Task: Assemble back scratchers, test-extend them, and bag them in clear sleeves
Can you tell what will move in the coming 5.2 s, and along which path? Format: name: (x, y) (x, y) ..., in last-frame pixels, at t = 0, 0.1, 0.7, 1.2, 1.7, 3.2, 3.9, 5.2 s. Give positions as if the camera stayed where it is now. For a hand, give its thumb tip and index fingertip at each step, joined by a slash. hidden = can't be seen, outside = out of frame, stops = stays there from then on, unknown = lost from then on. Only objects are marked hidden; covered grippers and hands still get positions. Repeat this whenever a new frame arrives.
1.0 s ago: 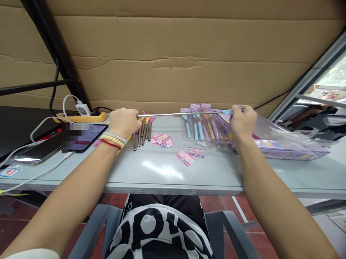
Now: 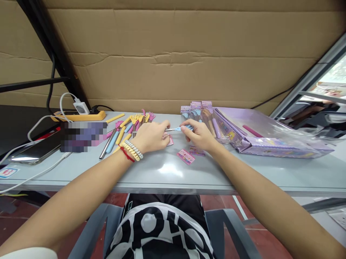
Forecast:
telescopic back scratcher with blue claw: (174, 129) (175, 128) (179, 125) (185, 122) (198, 128) (211, 117) stops
left hand: (167, 136)/(167, 128) (167, 135)/(169, 128) (164, 130)/(158, 134) (164, 130)/(159, 134) (169, 135)/(167, 136) (131, 117)/(125, 124) (150, 125)/(148, 129) (152, 128)/(154, 128)
right hand: (180, 128)/(179, 130) (185, 125)/(184, 126) (192, 123)/(193, 117) (200, 119)/(203, 116) (191, 123)/(183, 128) (198, 115)/(196, 122) (205, 113)/(196, 116) (206, 115)/(196, 118)

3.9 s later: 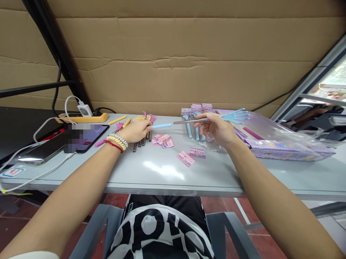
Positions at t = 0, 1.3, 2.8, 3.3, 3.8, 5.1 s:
telescopic back scratcher with blue claw: (212, 119) (210, 120) (208, 121) (202, 124) (184, 119) (180, 132)
light blue handle grip: (160, 126) (161, 127) (167, 127) (171, 132) (156, 120) (156, 132)
left hand: (151, 127)/(149, 131) (153, 130)/(155, 130) (157, 130)/(159, 134) (163, 136)/(165, 139) (155, 118)/(149, 126) (159, 135)/(150, 138)
right hand: (204, 116)/(196, 119) (205, 117)/(196, 120) (208, 116)/(198, 119) (200, 119)/(190, 125) (220, 107)/(204, 114) (192, 131)/(195, 134)

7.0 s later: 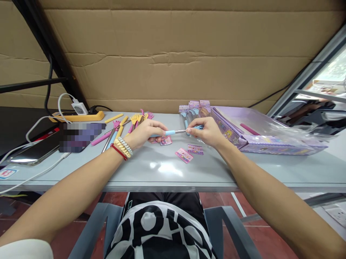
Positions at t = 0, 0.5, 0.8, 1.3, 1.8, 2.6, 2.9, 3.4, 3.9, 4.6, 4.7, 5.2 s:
telescopic back scratcher with blue claw: (179, 132) (179, 131) (178, 132) (177, 133) (177, 131) (183, 122) (179, 126) (179, 124) (186, 120) (205, 117) (202, 119) (191, 127)
light blue handle grip: (163, 134) (163, 133) (163, 133) (162, 135) (161, 132) (168, 127) (162, 127) (163, 126) (169, 125) (207, 134) (207, 137) hidden
left hand: (166, 134)/(168, 134) (167, 134)/(170, 135) (166, 135)/(166, 137) (168, 137)/(162, 139) (167, 135)/(159, 138) (166, 131)/(161, 135) (164, 129)/(156, 133) (166, 128)/(158, 135) (173, 126)/(167, 135) (162, 132)/(157, 133) (162, 135)/(157, 135) (164, 140)/(158, 140)
right hand: (185, 131)/(188, 132) (185, 130)/(188, 132) (183, 131)/(186, 133) (183, 133)/(186, 136) (191, 132)/(188, 135) (205, 105)/(196, 111) (187, 125)/(189, 125) (188, 122)/(191, 122) (190, 119)/(188, 116) (201, 108)/(202, 119) (196, 112)/(199, 122) (187, 129)/(192, 135)

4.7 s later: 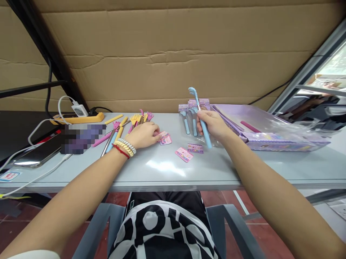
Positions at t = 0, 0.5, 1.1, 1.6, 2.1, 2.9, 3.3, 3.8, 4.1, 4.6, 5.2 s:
telescopic back scratcher with blue claw: (201, 117) (190, 126) (192, 131) (188, 131) (189, 129) (189, 129) (188, 129) (188, 129) (190, 122) stops
small pink and purple label card: (195, 148) (195, 148) (195, 150) (188, 147) stops
left hand: (162, 135)/(157, 135) (163, 140)/(158, 140) (162, 140)/(158, 139) (164, 140)/(158, 140) (167, 146)/(163, 139) (165, 143)/(163, 139) (166, 139)/(163, 139) (166, 140)/(163, 137) (152, 122)/(151, 128) (147, 131)/(143, 133) (145, 132)/(141, 134)
right hand: (195, 111)/(199, 121) (187, 128)/(192, 134) (189, 148)/(196, 138) (182, 143)/(192, 139) (185, 137)/(193, 138) (185, 138)/(193, 138) (185, 138)/(194, 138) (184, 133)/(195, 137) (188, 124)/(198, 134) (186, 126)/(196, 135) (186, 126)/(200, 136)

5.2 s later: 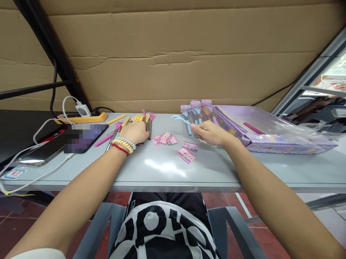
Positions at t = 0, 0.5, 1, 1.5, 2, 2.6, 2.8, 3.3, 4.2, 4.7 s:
telescopic back scratcher with blue claw: (192, 125) (193, 126) (193, 128) (194, 129) (194, 130) (194, 128) (192, 128) (193, 129) (205, 123) (200, 120)
light blue handle grip: hidden hidden hidden hidden hidden hidden hidden hidden (212, 140) (181, 133)
left hand: (147, 133)/(143, 134) (147, 133)/(143, 134) (144, 129)/(143, 132) (142, 128)/(140, 131) (135, 127)/(135, 127) (135, 127)/(135, 127) (134, 128)/(135, 127) (134, 126)/(133, 126) (149, 124)/(145, 129) (160, 117)/(155, 126)
right hand: (189, 126)/(202, 137) (195, 130)/(200, 136) (195, 131)/(200, 137) (195, 131)/(194, 136) (189, 132)/(196, 137) (190, 129)/(192, 134) (189, 130)/(192, 136) (196, 134)/(189, 135) (199, 114)/(201, 125) (199, 118)/(203, 118)

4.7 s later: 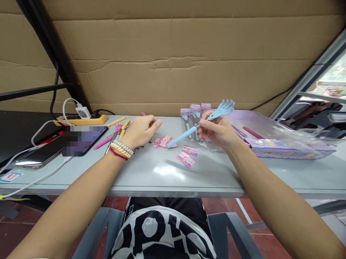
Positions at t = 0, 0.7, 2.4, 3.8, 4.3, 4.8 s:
telescopic back scratcher with blue claw: (200, 124) (181, 131) (178, 108) (176, 114) (176, 109) (175, 109)
light blue handle grip: (181, 137) hidden (97, 110) hidden hidden hidden
left hand: (160, 121)/(155, 129) (178, 136)/(175, 133) (119, 110)/(123, 111) (147, 116)/(149, 117) (116, 109)/(118, 112) (112, 110)/(114, 111)
right hand: (199, 122)/(203, 122) (186, 127)/(183, 132) unknown

